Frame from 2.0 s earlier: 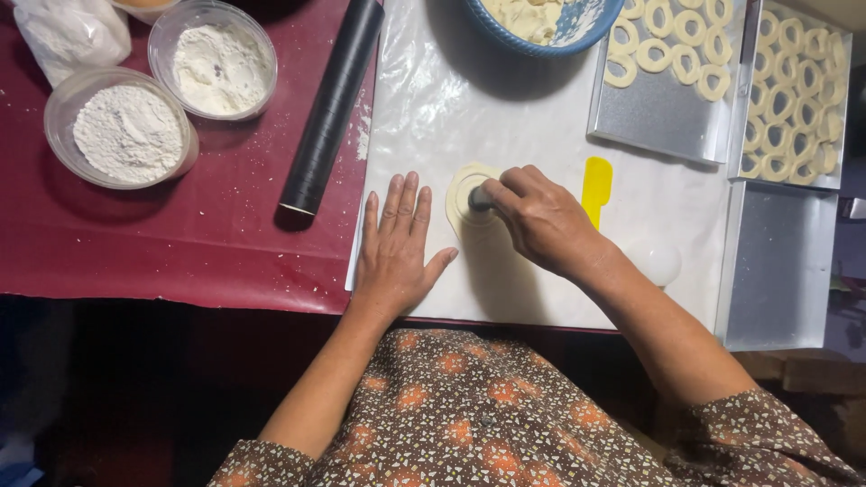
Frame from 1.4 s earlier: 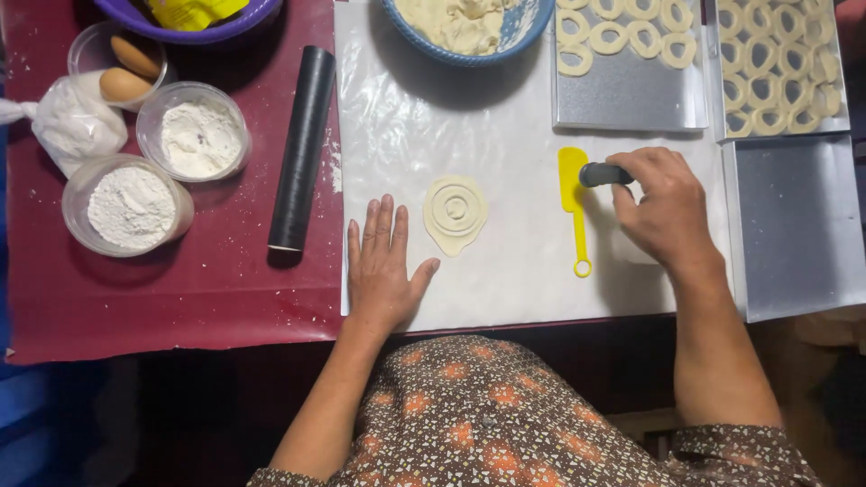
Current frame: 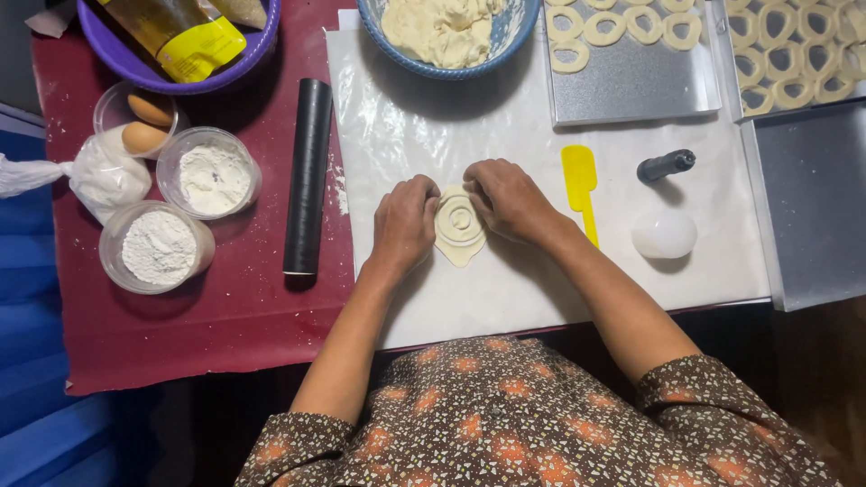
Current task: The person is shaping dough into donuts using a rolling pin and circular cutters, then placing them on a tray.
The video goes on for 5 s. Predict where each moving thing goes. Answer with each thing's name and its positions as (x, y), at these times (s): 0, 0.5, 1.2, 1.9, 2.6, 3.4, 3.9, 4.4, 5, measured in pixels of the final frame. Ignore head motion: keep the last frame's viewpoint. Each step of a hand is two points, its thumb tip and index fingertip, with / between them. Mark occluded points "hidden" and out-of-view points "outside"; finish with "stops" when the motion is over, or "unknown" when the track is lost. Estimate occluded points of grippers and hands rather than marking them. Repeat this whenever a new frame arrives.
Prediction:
scrap of dough: (460, 253) (459, 245) (461, 242) (463, 264) (461, 265) (448, 268) (444, 269) (418, 264) (420, 262)
left hand: (437, 200)/(434, 196) (441, 200)/(441, 196) (443, 256)/(430, 223) (446, 249)/(433, 223) (463, 283)/(452, 249) (429, 273)/(433, 262) (421, 273)/(425, 262) (399, 266)/(409, 252) (402, 260)/(421, 240)
right hand: (472, 199)/(472, 182) (471, 197)/(463, 190) (491, 228)/(488, 205) (482, 257)/(489, 241) (470, 249)/(470, 237) (470, 225)/(474, 223) (471, 222)/(476, 220) (473, 218)/(470, 214) (434, 259)/(440, 253)

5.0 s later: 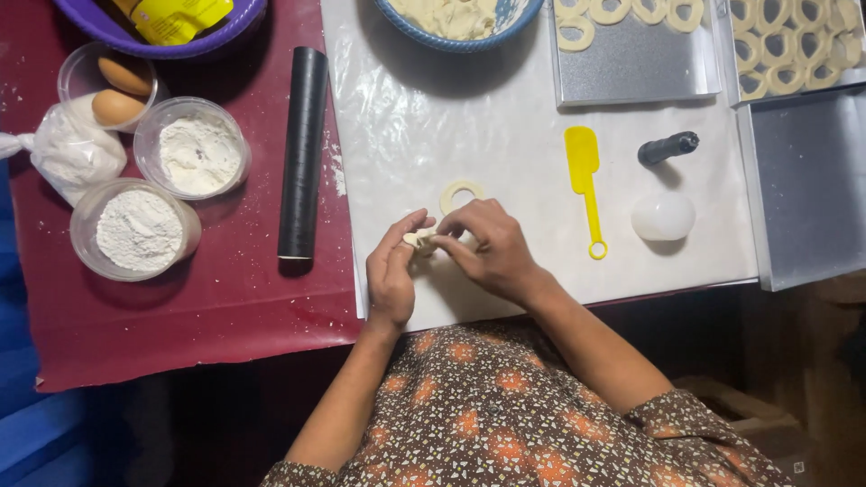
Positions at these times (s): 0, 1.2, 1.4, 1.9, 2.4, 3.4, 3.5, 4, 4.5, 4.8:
yellow spatula: (585, 179) (553, 185) (507, 179) (495, 196) (498, 183) (488, 183) (466, 175) (467, 174) (447, 181) (450, 177)
scrap of dough: (419, 241) (389, 243) stops
left hand: (403, 240)/(424, 219) (424, 239)/(414, 190) (460, 269)/(464, 236) (475, 287)/(478, 256) (474, 289)/(478, 257) (472, 293)/(478, 261) stops
right hand: (440, 240)/(446, 234) (576, 211)/(581, 190) (528, 199)/(529, 165) (514, 220)/(517, 190) (518, 204)/(520, 176) (511, 200)/(508, 172) (490, 191)/(486, 164) (498, 182)/(485, 159) (482, 177)/(461, 160) (485, 166)/(460, 154)

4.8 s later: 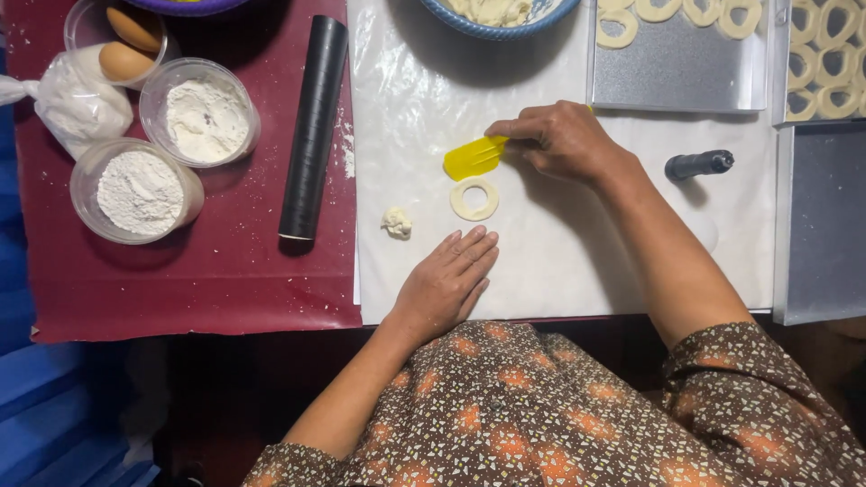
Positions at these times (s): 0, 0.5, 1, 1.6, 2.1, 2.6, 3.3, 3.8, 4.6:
yellow spatula: (475, 157) (511, 155) (533, 210) (520, 222) (535, 263) (548, 240) (505, 231) (483, 237) (472, 229)
left hand: (484, 282)/(494, 250) (484, 282)/(493, 252) (486, 279)/(496, 254) (482, 292)/(495, 262) (481, 297)/(493, 278) (476, 294)/(488, 278) stops
right hand: (512, 148)/(488, 133) (543, 173)/(532, 142) (545, 235)/(552, 209) (528, 246)/(534, 225) (580, 276)/(564, 255) (567, 275)/(578, 232) (556, 244)/(520, 228) (535, 271)/(504, 236) (509, 269)/(493, 231)

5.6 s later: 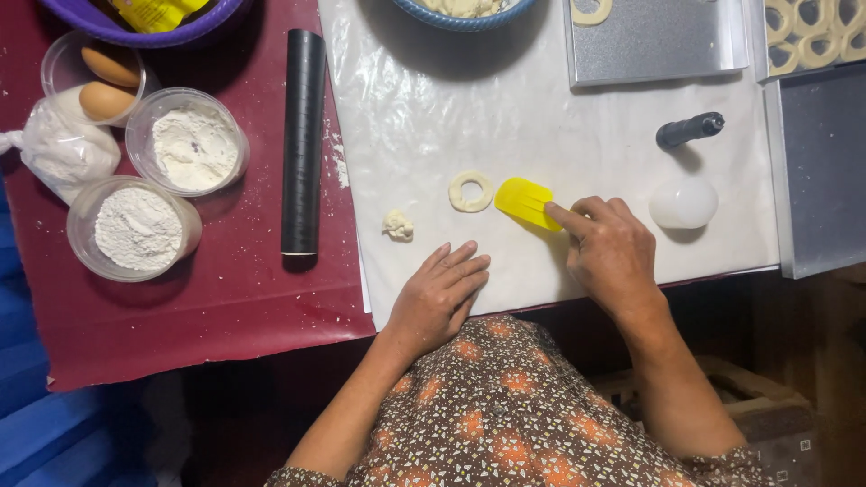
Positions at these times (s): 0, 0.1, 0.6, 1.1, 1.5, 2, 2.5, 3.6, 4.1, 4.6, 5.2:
yellow spatula: (529, 204) (540, 195) (529, 191) (502, 191) (498, 194) (521, 187) (699, 59) (677, 5) outside (689, 1) (687, 7)
dough ring: (471, 192) (471, 192) (471, 192) (467, 191) (466, 198) (486, 185) (659, 54) (639, 5) (651, 1) stops
left hand: (474, 291)/(485, 274) (472, 290)/(485, 274) (470, 289)/(481, 274) (468, 292)/(481, 274) (468, 289)/(480, 272) (469, 290)/(482, 273) (464, 293)/(482, 278) (460, 290)/(475, 280) stops
right hand: (577, 232)/(549, 209) (592, 222)/(565, 197) (562, 216)/(557, 186) (531, 209)/(522, 181) (531, 209)/(520, 182) (555, 203)/(536, 178) (742, 87)/(727, 56) (712, 22)/outside (718, 15)/outside (719, 26)/outside (719, 32)/(708, 14)

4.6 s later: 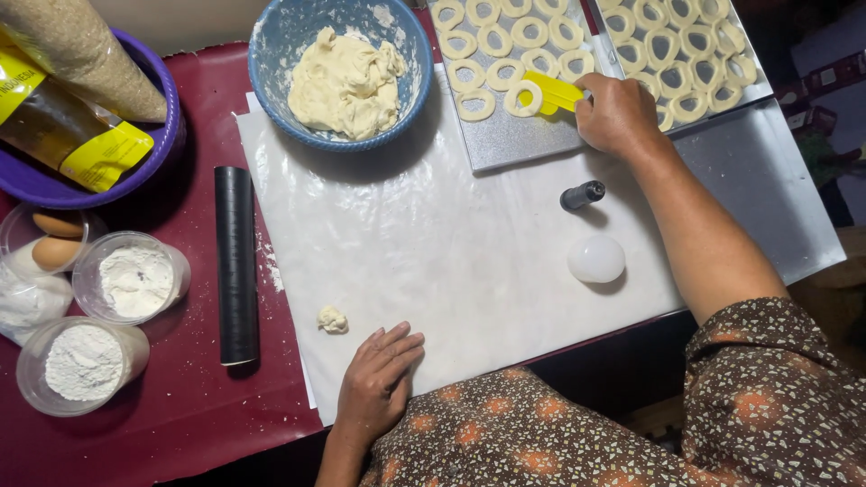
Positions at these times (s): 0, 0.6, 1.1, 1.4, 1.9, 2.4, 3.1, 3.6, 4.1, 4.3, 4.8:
yellow spatula: (555, 92) (554, 97) (547, 101) (546, 95) (541, 101) (565, 82) (559, 96) (552, 92) (613, 62) (635, 68) (628, 91)
left hand: (408, 364)/(422, 352) (408, 364)/(421, 354) (406, 366)/(419, 355) (438, 276)/(448, 250) (485, 145)/(506, 116) (482, 146)/(503, 122) (518, 143)/(520, 107) (533, 165)/(527, 130) (528, 153)/(507, 129) (529, 153)/(518, 110) (528, 149)/(533, 85)
right hand: (583, 105)/(579, 87) (584, 111)/(574, 99) (576, 108)/(570, 97) (574, 109)/(571, 93) (564, 118)/(567, 98) (593, 103)/(597, 91) (588, 114)/(591, 103) (582, 106)/(585, 98) (639, 91)/(645, 68) (666, 100)/(671, 73) (656, 121)/(662, 96)

